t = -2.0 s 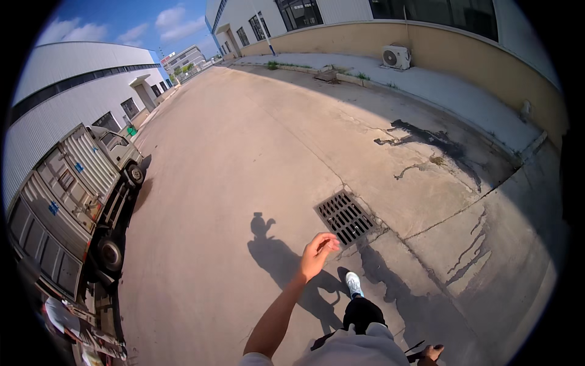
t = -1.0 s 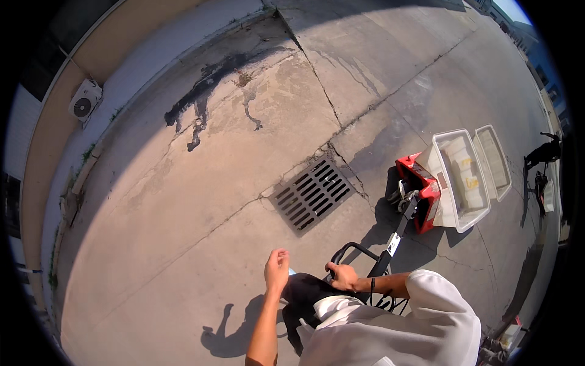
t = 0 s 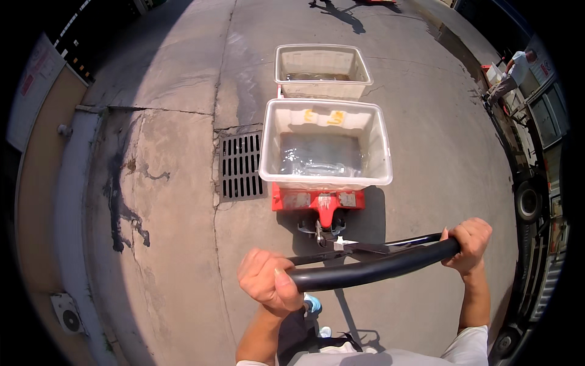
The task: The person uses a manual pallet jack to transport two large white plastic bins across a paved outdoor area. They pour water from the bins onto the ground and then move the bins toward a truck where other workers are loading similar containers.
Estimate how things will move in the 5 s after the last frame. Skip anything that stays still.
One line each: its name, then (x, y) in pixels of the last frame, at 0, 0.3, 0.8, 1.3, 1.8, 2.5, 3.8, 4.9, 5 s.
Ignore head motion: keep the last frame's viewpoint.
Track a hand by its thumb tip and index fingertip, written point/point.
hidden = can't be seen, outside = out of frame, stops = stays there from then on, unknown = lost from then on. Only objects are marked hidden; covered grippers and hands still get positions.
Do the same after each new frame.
red pallet jack with black handle: (322, 205) (338, 257) (322, 314) (311, 335) (318, 334) (290, 329) stops
white plastic bin with paper label: (324, 146) (337, 187) (330, 239) (323, 268) (329, 267) (302, 271) stops
off-white plastic bin: (323, 71) (335, 98) (335, 136) (339, 176) (359, 191) (382, 173) (318, 150) (297, 118) (291, 114)
left hand: (291, 272)/(289, 269) (249, 351)/(257, 340) outside outside outside/(193, 361) (338, 362)/(339, 362) (387, 206)/(381, 213) (379, 195)/(371, 208) (368, 198)/(364, 212)
right hand: (449, 233)/(457, 243) (416, 335)/(421, 344) outside outside outside (412, 318)/(408, 313) (379, 132)/(377, 124) (365, 128)/(370, 127) (358, 125)/(363, 122)

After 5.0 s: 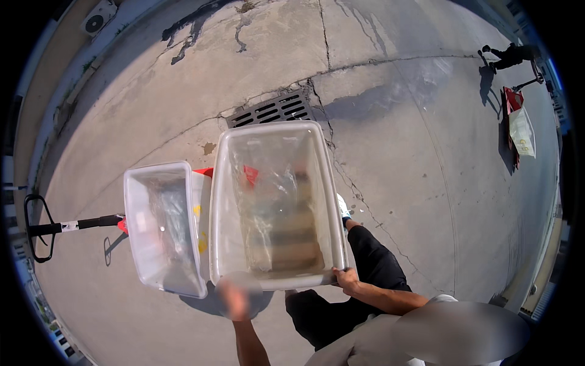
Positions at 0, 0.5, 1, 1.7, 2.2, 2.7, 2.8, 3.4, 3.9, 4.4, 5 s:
off-white plastic bin: (278, 207) (283, 181) (282, 171) (275, 162) (267, 174) (263, 177) (260, 176) (266, 188) (270, 195) (270, 180) (297, 112)
left hand: (237, 285)/(227, 280) (208, 250)/(210, 253) (193, 251)/(194, 255) (195, 215)/(186, 224) (201, 199)/(191, 189) (197, 178)/(198, 174) (192, 168)/(193, 168) (188, 154)/(189, 156) (188, 134)/(186, 138) (230, 220)/(214, 215) (298, 342)/(285, 337)
right hand: (331, 269)/(339, 272) (331, 243)/(335, 247) (321, 246)/(327, 248) (337, 200)/(339, 207) (344, 181)/(346, 187) (345, 161)/(345, 168) (344, 152)/(342, 157) (359, 140)/(359, 127) (325, 146)/(341, 135) (310, 121)/(316, 117) (324, 52)/(332, 51)

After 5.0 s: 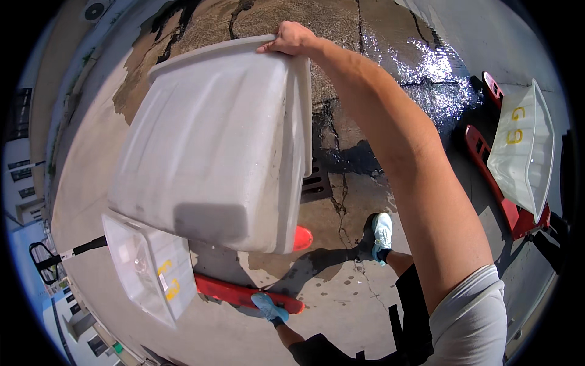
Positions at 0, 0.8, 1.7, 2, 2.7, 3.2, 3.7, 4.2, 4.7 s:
off-white plastic bin: (215, 151) (249, 191) (259, 305) (272, 298) (269, 300) (254, 291) (270, 298) stops
left hand: outside outside outside outside (222, 326)/(220, 322) (201, 326)/(200, 320) (166, 320)/(172, 317) (156, 308)/(162, 305) (152, 306)/(153, 303)
right hand: (259, 53)/(276, 48) (290, 145)/(312, 130) (305, 359)/(299, 358) (306, 349)/(302, 346) (316, 348)/(326, 347) (307, 343)/(318, 342) (207, 338)/(214, 332) (203, 325)/(207, 322) (197, 328)/(201, 327)

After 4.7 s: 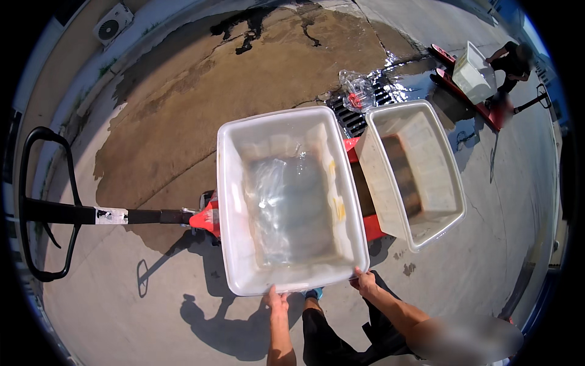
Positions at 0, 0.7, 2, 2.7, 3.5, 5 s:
white plastic bin with paper label: (291, 201) (290, 163) (279, 130) (269, 136) (257, 139) (259, 131)
left hand: (273, 284)/(270, 283) (240, 253)/(234, 252) (211, 140)/(211, 145) (210, 112)/(213, 116) (206, 71)/(208, 80) (236, 56)/(234, 60)
right hand: (355, 266)/(355, 267) (353, 231)/(350, 233) (335, 110)/(331, 115) (328, 82)/(325, 90) (315, 48)/(310, 60) (350, 44)/(348, 53)

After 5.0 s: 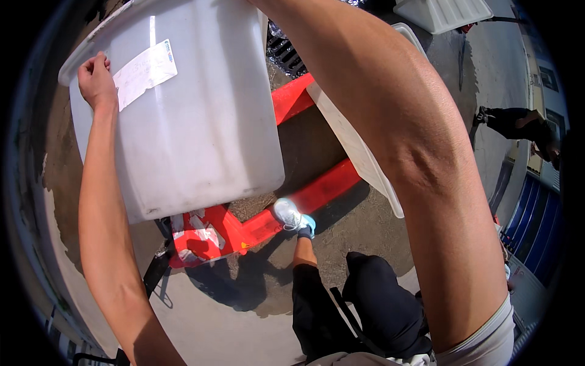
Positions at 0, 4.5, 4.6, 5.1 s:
white plastic bin with paper label: (178, 114) (184, 115) (173, 111) (173, 73)
left hand: (98, 51)/(99, 57) (99, 47)/(92, 55) (103, 51)/(99, 60) (123, 74)/(117, 74)

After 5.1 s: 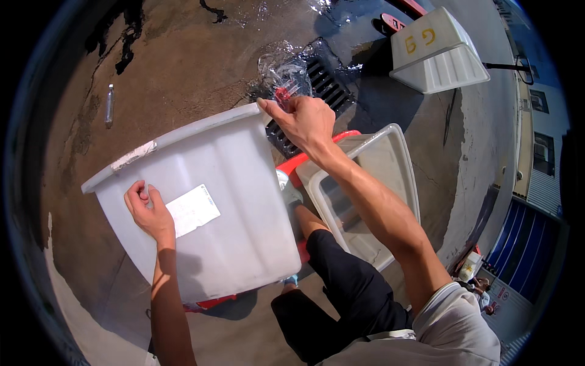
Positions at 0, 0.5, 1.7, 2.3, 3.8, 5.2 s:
white plastic bin with paper label: (206, 210) (193, 179) (210, 288) (262, 316) (275, 293) (231, 362)
off-white plastic bin: (366, 197) (366, 197) (366, 197) (366, 197) (342, 235) outside
left hand: (150, 187)/(142, 183) (124, 118)/(124, 139) (183, 331)/(182, 326) (230, 336)/(230, 327) (301, 310)/(299, 308) outside
right hand: (265, 116)/(293, 113) (223, 92)/(242, 81) (244, 187)/(240, 172) (322, 303)/(320, 303) (324, 289)/(320, 271) outside

